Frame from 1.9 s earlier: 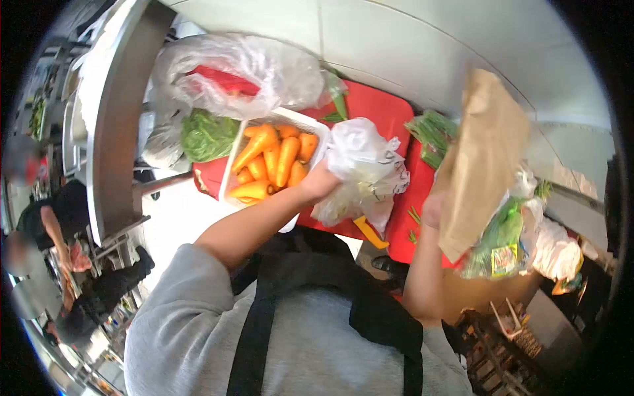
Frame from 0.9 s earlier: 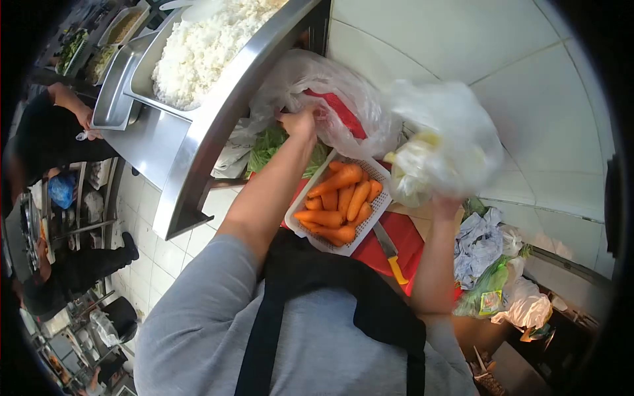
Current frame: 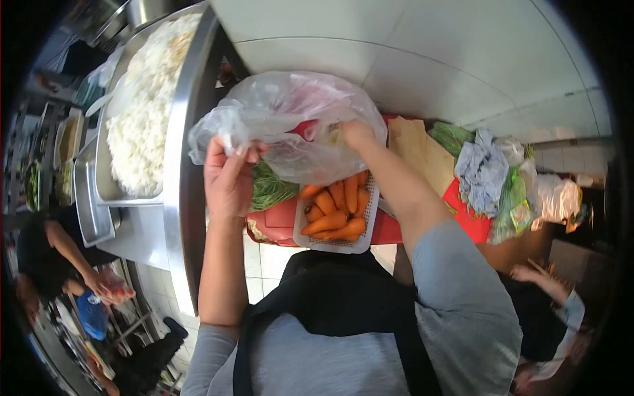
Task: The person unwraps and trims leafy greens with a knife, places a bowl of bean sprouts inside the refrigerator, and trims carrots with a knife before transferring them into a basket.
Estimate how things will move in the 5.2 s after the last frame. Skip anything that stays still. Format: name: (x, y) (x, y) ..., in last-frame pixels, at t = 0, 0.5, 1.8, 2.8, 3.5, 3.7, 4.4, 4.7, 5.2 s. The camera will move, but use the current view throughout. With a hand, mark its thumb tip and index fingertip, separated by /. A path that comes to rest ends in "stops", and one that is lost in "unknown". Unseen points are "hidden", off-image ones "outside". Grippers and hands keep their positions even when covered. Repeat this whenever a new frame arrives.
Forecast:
large translucent plastic bag: (295, 124) (326, 110) (337, 111) stops
crumpled blue-grey wrapping paper: (481, 173) (481, 173) (481, 173) (476, 174) (481, 182) (477, 185) (498, 188) (484, 180) (480, 187)
left hand: (244, 146)/(238, 136) (351, 140)/(356, 130) (460, 208)/(461, 208) (481, 204)/(482, 179) (492, 189)/(490, 169) (491, 188)/(489, 168) (490, 205)/(495, 190) (467, 198)/(473, 190) (330, 126)/(304, 112)
right hand: (347, 133)/(336, 127) (369, 102)/(370, 89) (465, 243)/(466, 238) (488, 173)/(494, 168) (492, 214)/(486, 212) (487, 202)/(482, 200) (505, 194)/(517, 191) (464, 212)/(466, 185) (469, 202)/(465, 191)

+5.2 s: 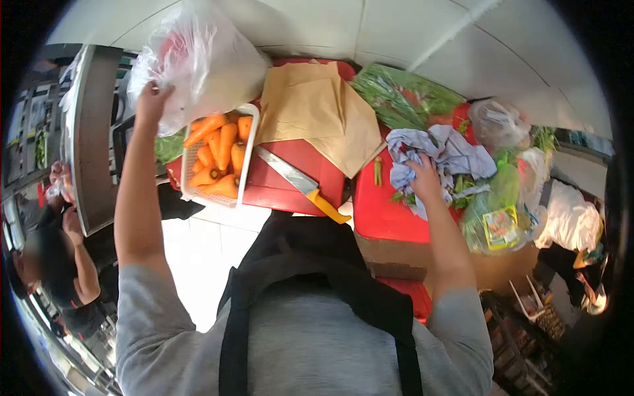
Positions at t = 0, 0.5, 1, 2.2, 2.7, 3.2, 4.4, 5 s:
large translucent plastic bag: (198, 69) (177, 71) (171, 76) (148, 91) (167, 76) (153, 90) stops
crumpled blue-grey wrapping paper: (438, 163) (495, 180) (520, 150) (194, 106) (153, 96) stops
torn scrap of blue-grey paper: hidden hidden hidden (452, 171) (452, 171) (480, 166) (424, 213) (423, 181)
bunch of roots and stem trimmings: (461, 190) (461, 190) (461, 190) (461, 190) (461, 190) hidden (451, 193) (444, 179)
left hand: (173, 88)/(158, 81) (105, 92)/(91, 86) (84, 89)/(100, 79) (45, 117)/(50, 101) (65, 107)/(67, 86) unknown
right hand: (415, 181)/(409, 164) (497, 178)/(496, 164) (524, 182)/(521, 161) (178, 116)/(182, 102) (120, 92)/(122, 76) (449, 158)/(481, 156) (451, 202)/(467, 210) (451, 180)/(470, 179)

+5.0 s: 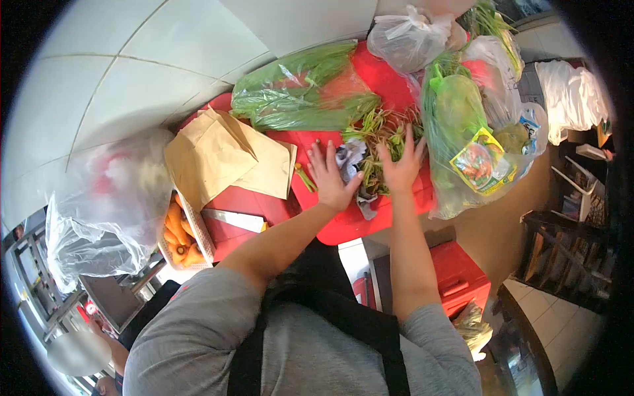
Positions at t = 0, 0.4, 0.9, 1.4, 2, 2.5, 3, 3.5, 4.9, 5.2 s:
large translucent plastic bag: (109, 213) (109, 213) (109, 213) (109, 213) (115, 188) (101, 188) (112, 200) stops
torn scrap of blue-grey paper: (352, 163) (374, 145) (399, 172) (79, 320) (93, 192) hidden hidden hidden hidden hidden
bunch of roots and stem trimmings: (381, 144) (391, 140) (438, 182) (74, 286) (99, 193) stops
handful of green stem scraps: hidden hidden (368, 147) (368, 147) (368, 147) (368, 147) (368, 147) (360, 152) (352, 173) (345, 170)
left hand: (357, 173)/(328, 143) (380, 150)/(369, 134) (370, 236)/(366, 167) (86, 314)/(79, 303) (94, 247)/(76, 228) (65, 253)/(51, 246) (244, 208)/(257, 190) (307, 182)/(316, 176) (313, 125)/(334, 95) (319, 182)/(340, 134)
right hand: (383, 143)/(411, 126) (392, 149)/(407, 138) (430, 222)/(427, 161) (77, 321)/(58, 307) (66, 182)/(70, 151) (131, 234)/(115, 223) (360, 185)/(389, 175) (370, 127)/(381, 107) (377, 170)/(399, 148) (351, 181)/(368, 159)

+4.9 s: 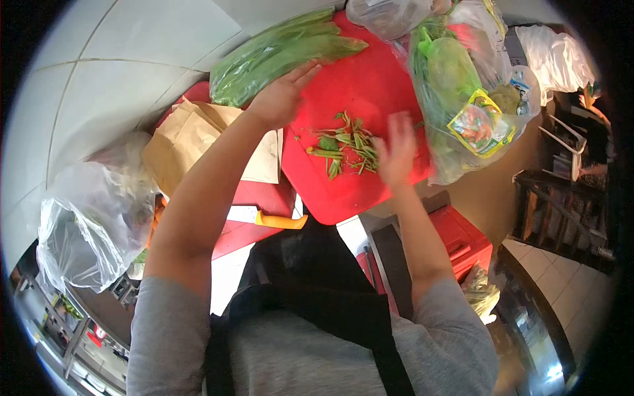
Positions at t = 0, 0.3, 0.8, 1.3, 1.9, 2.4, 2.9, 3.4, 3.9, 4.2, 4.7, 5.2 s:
handful of green stem scraps: (347, 146) (339, 144) (353, 149) (350, 141) (316, 143) (51, 298) (64, 293) hidden hidden hidden hidden hidden
left hand: (300, 100)/(321, 65) (313, 160)/(330, 105) (342, 166)/(350, 125) (349, 152)/(352, 124) (303, 148)/(310, 123) (52, 312)/(43, 294) (81, 313)/(73, 307) (244, 220)/(245, 210) (331, 154)/(341, 127) (311, 193)/(319, 169) (317, 202)/(321, 177) (300, 215)/(301, 191)
right hand: (373, 140)/(394, 115) (347, 155)/(363, 129) (368, 142)/(388, 121) (352, 152)/(365, 132) (317, 152)/(323, 122) (51, 298)/(41, 287) (120, 223)/(109, 200) (391, 104)/(419, 101) (348, 187)/(365, 164) (381, 118)/(401, 100) (345, 191)/(347, 172) (336, 168)/(317, 157)

